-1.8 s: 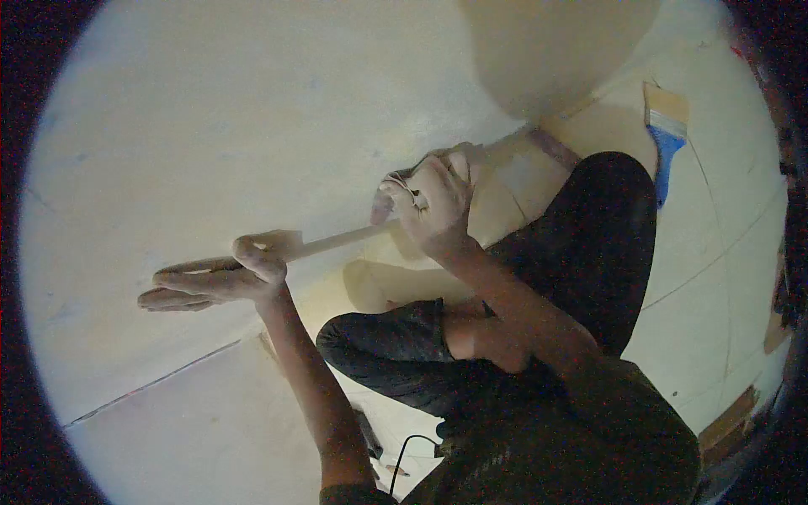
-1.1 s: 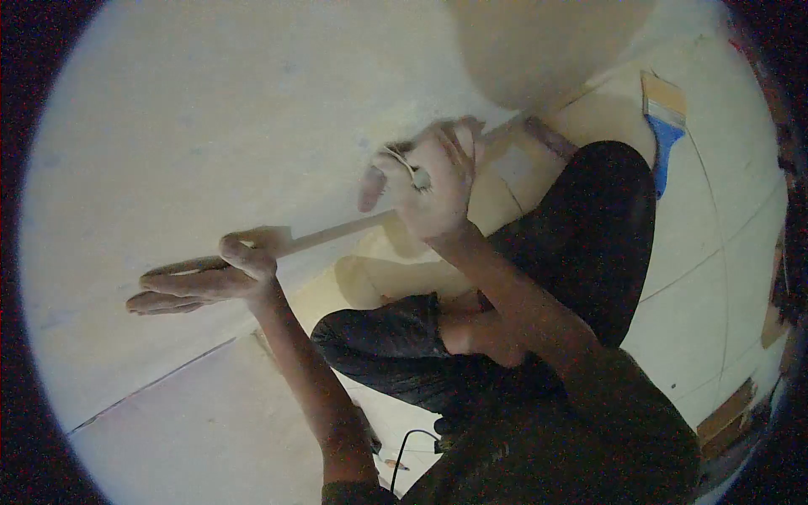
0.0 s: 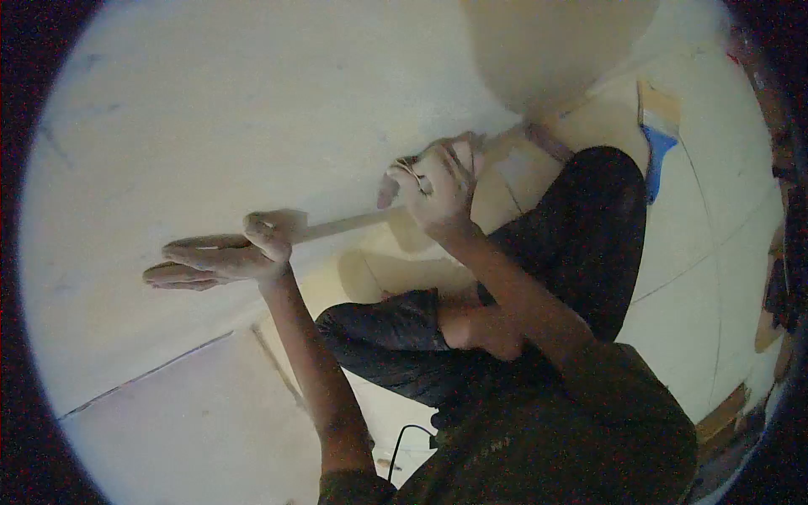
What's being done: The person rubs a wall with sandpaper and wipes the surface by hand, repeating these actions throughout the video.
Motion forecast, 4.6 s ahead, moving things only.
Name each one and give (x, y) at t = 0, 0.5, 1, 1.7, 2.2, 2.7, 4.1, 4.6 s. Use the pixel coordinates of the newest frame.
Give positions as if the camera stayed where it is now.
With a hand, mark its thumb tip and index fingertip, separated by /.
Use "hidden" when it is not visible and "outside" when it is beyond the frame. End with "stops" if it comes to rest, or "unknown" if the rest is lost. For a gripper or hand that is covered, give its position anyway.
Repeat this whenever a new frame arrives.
folded reddish-brown sandpaper: (398, 179) (400, 164) (395, 131) (424, 141) (404, 146) (400, 143) (400, 165) (426, 140)
left hand: (250, 215)/(242, 219) (244, 201)/(152, 225) (257, 174)/(152, 195) (262, 149)/(148, 168) (273, 155)/(163, 175) (248, 170)/(174, 165) (249, 173)/(172, 179) (269, 167)/(197, 169)
right hand: (390, 167)/(412, 170) (390, 156)/(419, 158) (395, 118)/(418, 122) (425, 125)/(438, 123) (405, 138)/(423, 140) (400, 141)/(417, 147) (394, 156)/(416, 160) (425, 125)/(445, 133)

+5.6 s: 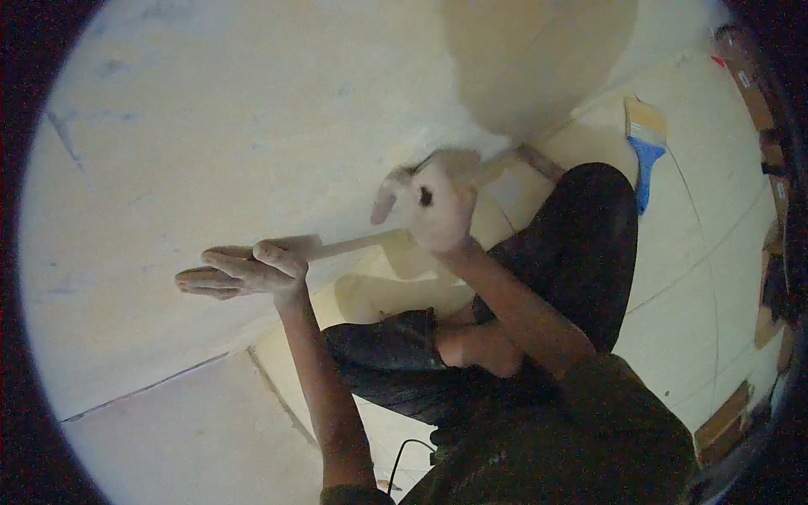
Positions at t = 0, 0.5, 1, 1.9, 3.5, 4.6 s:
folded reddish-brown sandpaper: (395, 188) (414, 171) (378, 164) (400, 156) (441, 110) (452, 118)
right hand: (386, 185)/(407, 189) (407, 170)/(429, 174) (371, 155)/(398, 157) (404, 138)/(421, 146) (476, 81)/(451, 87) (437, 110)/(434, 108)

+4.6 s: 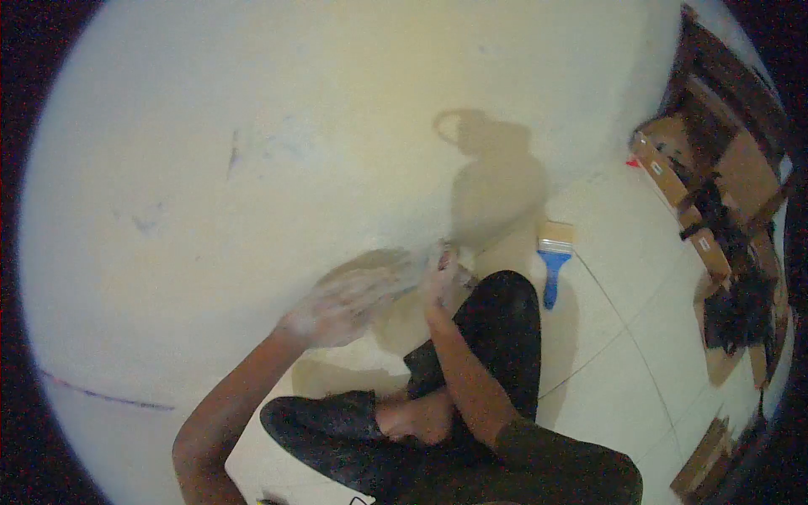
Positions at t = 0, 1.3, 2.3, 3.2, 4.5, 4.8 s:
folded reddish-brown sandpaper: (444, 256) (604, 371) (591, 362) (686, 391) (395, 269) (404, 255)
left hand: (376, 312)/(396, 281) (307, 261)/(312, 219) (375, 303)/(394, 276) (180, 280)/(157, 233) (276, 318)/(265, 318) (283, 320)/(270, 321)
right hand: (437, 250)/(435, 248) (599, 363)/(607, 358) (587, 360)/(603, 343) (695, 388)/(717, 364) (403, 249)/(417, 254) (411, 236)/(421, 242)

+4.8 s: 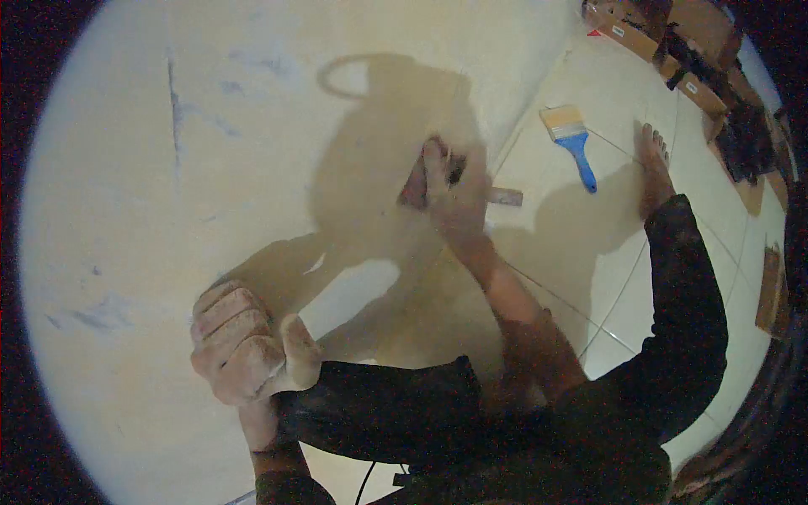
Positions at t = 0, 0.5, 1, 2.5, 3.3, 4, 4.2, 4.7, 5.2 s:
folded reddish-brown sandpaper: (423, 178) (416, 204) (414, 157) (414, 164) (401, 180) (405, 159) (390, 213) (413, 134) (402, 158)
left hand: (297, 323)/(281, 332) (308, 326)/(289, 340) (302, 322)/(282, 341) (402, 305)/(371, 322) (390, 288)/(358, 316) (390, 295)/(359, 325) (396, 285)/(363, 308) (397, 335)/(359, 326) (396, 335)/(355, 326)
right hand: (426, 149)/(438, 157) (419, 166)/(436, 168) (415, 133)/(436, 142) (408, 147)/(429, 155) (399, 149)/(426, 162) (404, 134)/(427, 143) (388, 179)/(414, 182) (413, 118)/(437, 120) (397, 148)/(413, 143)

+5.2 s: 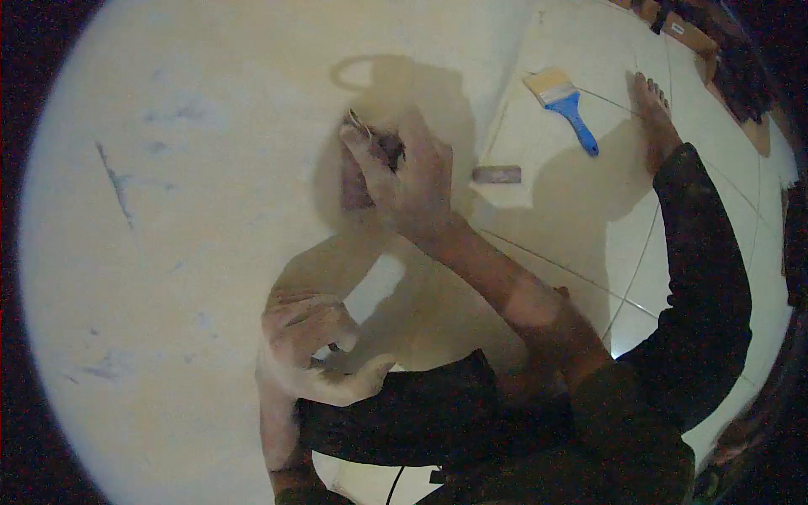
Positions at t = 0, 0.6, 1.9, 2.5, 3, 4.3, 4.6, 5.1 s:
folded reddish-brown sandpaper: (362, 164) (393, 225) (382, 229) (362, 156) (379, 126) (375, 211) (385, 262) (385, 223)
left hand: (380, 353)/(335, 349) (393, 344)/(342, 347) (395, 336)/(349, 338) (395, 343)/(351, 340) (395, 343)/(349, 341) (334, 328)/(311, 346) (327, 336)/(305, 348) (345, 343)/(322, 343)
right hand: (354, 156)/(373, 145) (377, 203)/(386, 194) (367, 196)/(380, 190) (353, 147)/(373, 139) (372, 117)/(394, 99) (373, 203)/(382, 199) (373, 238)/(382, 237) (380, 212)/(389, 205)

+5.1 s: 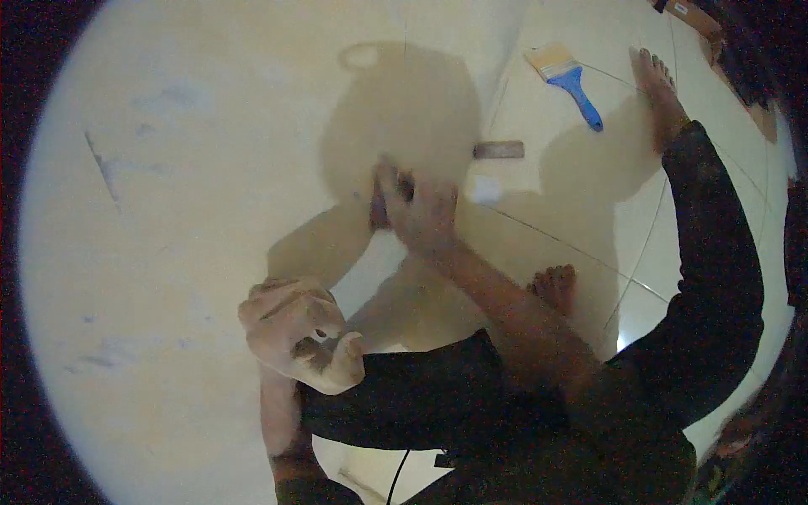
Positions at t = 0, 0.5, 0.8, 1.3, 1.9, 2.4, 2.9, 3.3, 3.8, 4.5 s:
folded reddish-brown sandpaper: (385, 198) (381, 192) (387, 228) (375, 198) (403, 228) (385, 222) (360, 197) (356, 181) (356, 124) (361, 186)
left hand: (341, 321)/(319, 322) (372, 319)/(344, 313) (404, 327)/(389, 288) (402, 321)/(390, 271) (399, 321)/(392, 263) (402, 317)/(390, 262) (402, 317)/(390, 267) (394, 316)/(389, 270) (398, 315)/(387, 262) (403, 317)/(391, 271)
right hand: (380, 188)/(388, 180) (379, 183)/(385, 177) (378, 209)/(387, 206) (370, 188)/(378, 188) (390, 209)/(398, 204) (378, 199)/(384, 199) (358, 178)/(370, 178) (348, 162)/(369, 162) (351, 102)/(370, 110) (351, 144)/(368, 141)

